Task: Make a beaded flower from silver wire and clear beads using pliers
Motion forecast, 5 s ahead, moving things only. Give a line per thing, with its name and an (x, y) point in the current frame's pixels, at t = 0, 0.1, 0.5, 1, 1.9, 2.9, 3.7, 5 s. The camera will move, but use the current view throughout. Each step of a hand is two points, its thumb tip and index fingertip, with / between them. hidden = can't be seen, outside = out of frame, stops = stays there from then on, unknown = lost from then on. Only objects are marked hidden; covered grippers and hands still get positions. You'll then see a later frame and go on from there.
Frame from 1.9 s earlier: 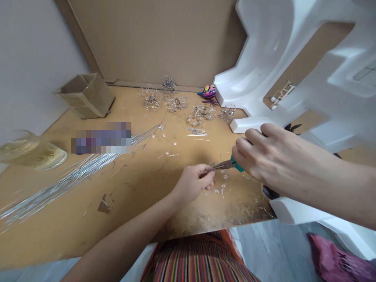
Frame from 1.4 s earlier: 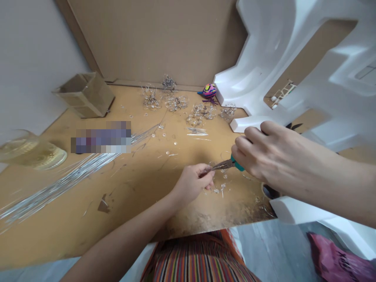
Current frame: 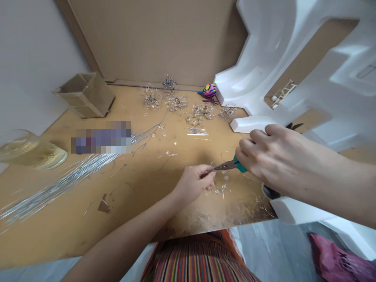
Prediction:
teal-handled needle-nose pliers: (237, 163) (238, 163) (239, 160) (249, 143) (223, 154) stops
looped silver wire flower with clear beads: (217, 179) (217, 179) (218, 177) (215, 161) (200, 154) (198, 152) (201, 153) (204, 154)
left hand: (216, 174)/(217, 181) (216, 174)/(217, 181) (215, 172)/(216, 177) (205, 157)/(206, 160) (192, 148)/(194, 150) (195, 155)/(185, 136) (197, 154)/(198, 142) (193, 151)/(193, 149)
right hand: (258, 159)/(256, 160) (259, 160)/(257, 161) (256, 157)/(255, 158) (242, 151)/(242, 149) (215, 146)/(206, 151) (212, 151)/(205, 150) (213, 151)/(206, 149) (214, 155)/(210, 155)

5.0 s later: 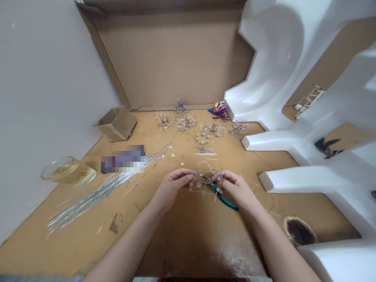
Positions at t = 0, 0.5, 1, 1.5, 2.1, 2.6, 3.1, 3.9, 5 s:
looped silver wire flower with clear beads: (206, 180) (209, 183) (212, 181) (214, 185) (219, 187) (224, 186) (225, 194) (223, 196) (208, 205)
left hand: (194, 177)/(195, 174) (198, 182)/(201, 179) (201, 187)/(205, 185) (202, 188)/(206, 184) (213, 186)/(210, 177) (215, 188)/(225, 183) (218, 183)/(221, 188) (213, 190)/(219, 193) (213, 189)/(212, 194)
right hand: (217, 182)/(214, 181) (218, 176)/(216, 176) (221, 176)/(221, 174) (225, 179)/(224, 178) (213, 181)/(207, 170) (214, 182)/(213, 187) (213, 198)/(208, 207) (213, 203)/(212, 209) (211, 193)/(208, 184)

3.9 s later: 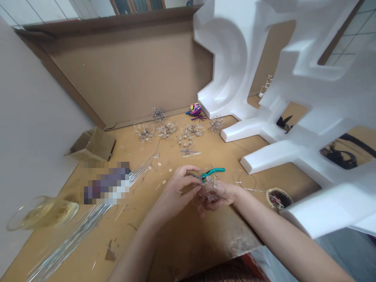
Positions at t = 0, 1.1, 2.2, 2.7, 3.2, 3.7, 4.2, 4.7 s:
looped silver wire flower with clear beads: (209, 188) (199, 201) (201, 196) (202, 191) (199, 187) (197, 183) (194, 182) (190, 180)
left hand: (199, 186)/(204, 187) (200, 185)/(200, 190) (197, 184)/(198, 182) (195, 184)/(196, 185) (191, 176)/(193, 181) (192, 178)/(194, 182) (185, 173)/(189, 177) (184, 176)/(182, 175)
right hand: (202, 197)/(203, 204) (199, 189)/(196, 182) (201, 181)/(202, 182) (203, 177)/(204, 178) (204, 178)/(207, 178) (201, 177)/(205, 179) (202, 176)/(205, 177) (202, 183)/(204, 185)

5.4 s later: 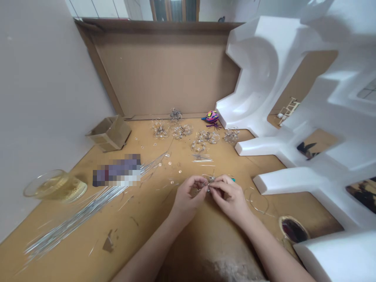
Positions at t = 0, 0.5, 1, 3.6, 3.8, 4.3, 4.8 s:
teal-handled needle-nose pliers: (219, 186) (219, 186) (219, 186) hidden hidden (244, 196) (244, 196)
left hand: (207, 188)/(207, 184) (206, 186)/(205, 182) (207, 187)/(209, 186) (205, 192)/(208, 193) (205, 192)/(208, 193) (205, 193)/(208, 194) (207, 194)/(210, 195)

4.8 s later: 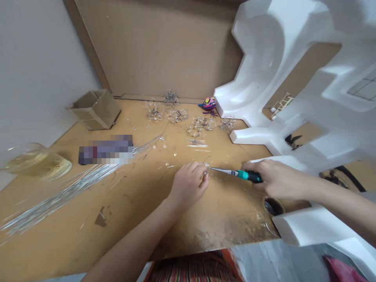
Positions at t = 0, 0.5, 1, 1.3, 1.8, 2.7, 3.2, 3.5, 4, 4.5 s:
teal-handled needle-nose pliers: (241, 174) (240, 173) (245, 174) (241, 165) (227, 179) (229, 187) (247, 184) (250, 179) (242, 174) hidden
looped silver wire flower with clear beads: (205, 170) (205, 170) (211, 176) (205, 173) (208, 171) (211, 176) (209, 176) (210, 178) (210, 181) (210, 175)
left hand: (202, 175)/(206, 175) (202, 175)/(205, 176) (208, 181)/(209, 185) (205, 175)/(205, 181) (208, 171)/(208, 175) (207, 171)/(208, 174) (207, 174)/(210, 178) (208, 175)/(209, 179) (210, 180)/(211, 183) (206, 174)/(207, 178)
right hand: (259, 184)/(253, 183) (260, 181)/(252, 180) (262, 179)/(257, 177) (263, 172)/(255, 171) (223, 190)/(217, 179) (227, 196)/(220, 180) (252, 194)/(239, 180) (260, 183)/(250, 172) (252, 176)/(246, 172) unknown

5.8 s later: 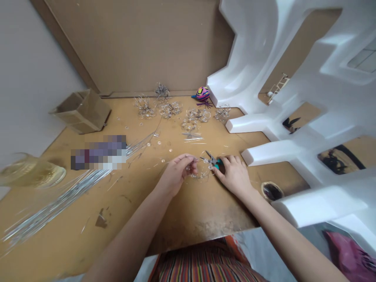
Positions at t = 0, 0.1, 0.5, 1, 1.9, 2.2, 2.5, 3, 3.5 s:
looped silver wire flower with clear beads: (200, 168) (200, 168) (200, 170) (204, 167) (203, 168) (204, 168) (207, 167) stops
left hand: (194, 158)/(197, 162) (194, 158)/(196, 162) (197, 161)/(200, 164) (202, 164)/(199, 162) (198, 164)/(196, 161) (199, 164)/(197, 162) (201, 164)/(199, 162) (202, 163)/(202, 161) (209, 167)/(206, 168)
right hand: (215, 166)/(220, 159) (218, 165)/(220, 158) (206, 175)/(203, 172) (212, 172)/(208, 172) (212, 185)/(206, 178) (213, 185)/(207, 179) (219, 183)/(213, 177) (223, 174)/(222, 173) (220, 176)/(220, 177)

